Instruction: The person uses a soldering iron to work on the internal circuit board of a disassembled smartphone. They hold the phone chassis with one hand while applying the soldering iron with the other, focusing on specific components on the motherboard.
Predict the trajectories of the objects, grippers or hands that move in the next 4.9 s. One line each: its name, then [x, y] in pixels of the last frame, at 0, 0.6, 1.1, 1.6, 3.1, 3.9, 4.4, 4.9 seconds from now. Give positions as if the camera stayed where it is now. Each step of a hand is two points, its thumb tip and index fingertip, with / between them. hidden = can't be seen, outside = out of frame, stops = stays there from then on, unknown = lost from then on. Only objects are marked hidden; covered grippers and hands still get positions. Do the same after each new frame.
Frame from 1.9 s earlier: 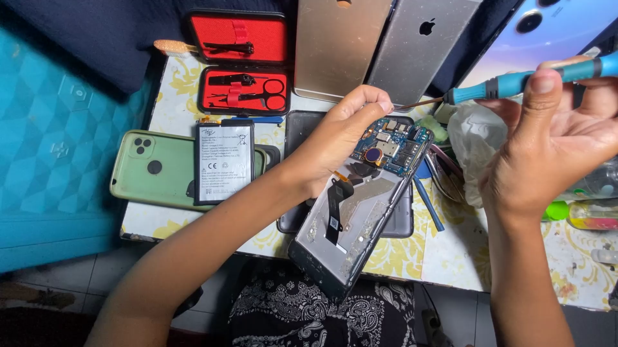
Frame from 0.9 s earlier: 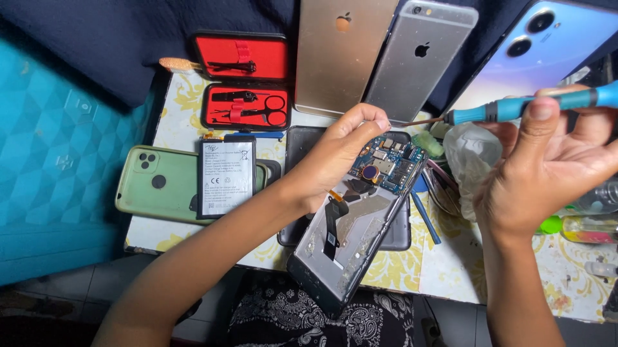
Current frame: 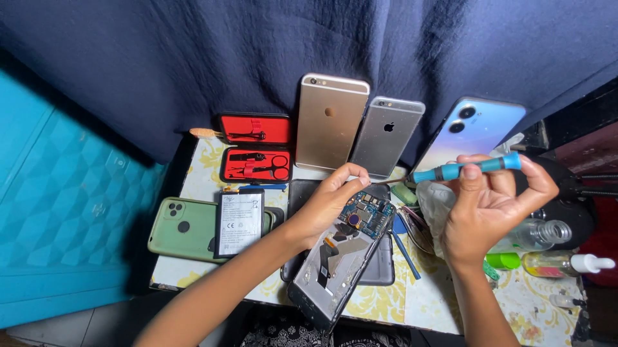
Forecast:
blue precision screwdriver: [456, 171] [460, 169] [465, 167] [456, 169] [459, 170] [459, 171] [457, 171] [489, 170]
right hand: [475, 165]/[517, 168] [486, 163]/[500, 152] [470, 167]/[532, 156] [461, 168]/[523, 157] [463, 169]/[526, 158] [464, 171]/[529, 161] [461, 172]/[526, 165] [497, 170]/[568, 173]

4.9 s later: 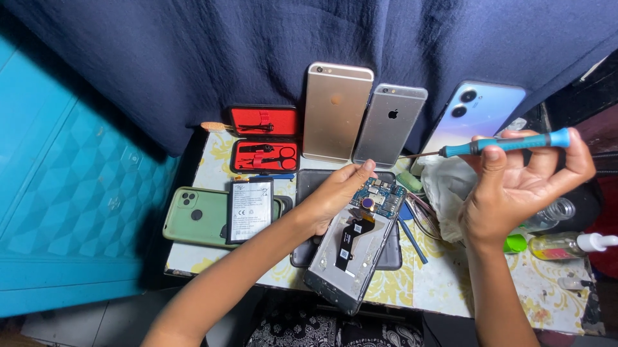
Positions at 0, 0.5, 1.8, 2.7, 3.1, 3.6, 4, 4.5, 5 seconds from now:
opened smartphone chassis with circuit board: [356, 241] [364, 231] [363, 222] stops
blue precision screwdriver: [491, 146] [511, 143] [464, 152] [462, 153] [455, 149] [455, 155] [448, 157] [447, 155] [449, 159]
left hand: [372, 162]/[377, 179] [380, 161]/[372, 172] [376, 173]/[373, 174] stops
right hand: [498, 145]/[566, 143] [522, 140]/[595, 142] [459, 150]/[526, 147] [459, 151]/[522, 147] [466, 152]/[511, 136] [456, 160]/[508, 151] [460, 162]/[505, 152] [457, 159]/[503, 152] [467, 157]/[506, 154]

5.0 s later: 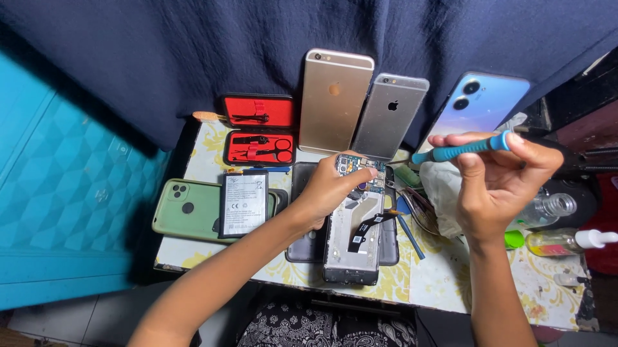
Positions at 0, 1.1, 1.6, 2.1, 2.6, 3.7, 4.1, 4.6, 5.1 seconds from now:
blue precision screwdriver: [451, 152] [457, 152] [454, 150] [458, 155] [461, 156] [454, 154] [457, 155] [464, 155] [467, 152]
left hand: [374, 171]/[368, 170] [378, 173]/[371, 172] [377, 172]/[370, 169] [379, 175]/[369, 173] [380, 176]/[371, 173] [383, 185]/[371, 169] [385, 189]/[372, 168] stops
right hand: [469, 151]/[510, 148] [461, 161]/[522, 147] [456, 156]/[511, 150] [458, 154]/[526, 153] [470, 157]/[525, 157] [458, 157]/[511, 154] [463, 161]/[512, 154] [473, 160]/[526, 152] [468, 160]/[531, 149]

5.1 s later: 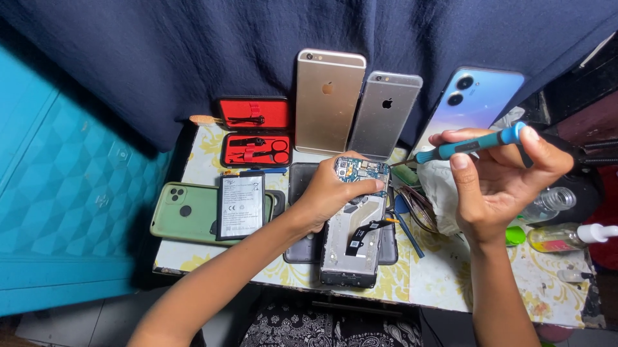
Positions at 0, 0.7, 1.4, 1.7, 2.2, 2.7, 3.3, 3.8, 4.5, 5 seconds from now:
right hand: [461, 155]/[522, 142] [447, 151]/[530, 148] [435, 155]/[501, 141] [425, 156]/[506, 140] [443, 154]/[509, 128] [423, 156]/[504, 138] [420, 158]/[508, 131] [432, 150]/[518, 123] [445, 144]/[541, 128] [435, 148]/[518, 131]

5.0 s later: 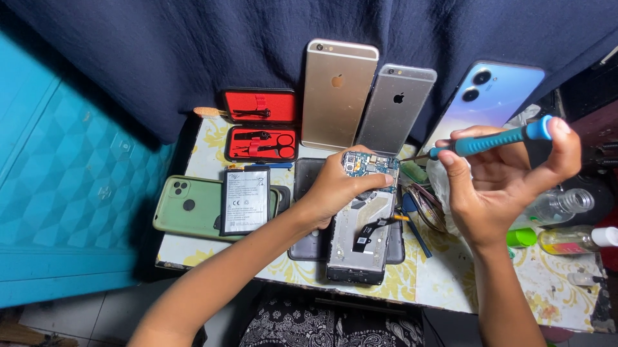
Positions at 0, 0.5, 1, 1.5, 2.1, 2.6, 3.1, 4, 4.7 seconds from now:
blue precision screwdriver: [477, 144] [464, 145] [466, 140] [466, 144] [474, 136] [486, 138] [480, 138] [471, 137] [473, 135]
right hand: [449, 146]/[542, 129] [426, 164]/[521, 133] [439, 149]/[514, 122] [446, 157]/[523, 130] [447, 144]/[533, 109] [459, 139]/[558, 118] [450, 142]/[545, 118] [456, 153]/[528, 113] [443, 145]/[529, 112]

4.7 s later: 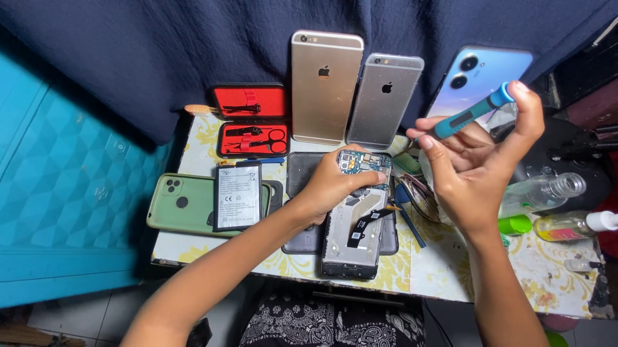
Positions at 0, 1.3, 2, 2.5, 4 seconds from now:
opened smartphone chassis with circuit board: [355, 214] [345, 201] [346, 199] [345, 200] [353, 206]
blue precision screwdriver: [456, 122] [452, 121] [469, 118] [420, 151] [394, 166]
left hand: [384, 178]/[370, 161] [378, 172]/[379, 154] [375, 168]/[374, 153] [370, 160]/[369, 152] [369, 159]/[356, 153]
right hand: [429, 134]/[508, 96] [413, 132]/[503, 94] [438, 120]/[542, 89] [388, 153]/[401, 117] [360, 168]/[365, 174]

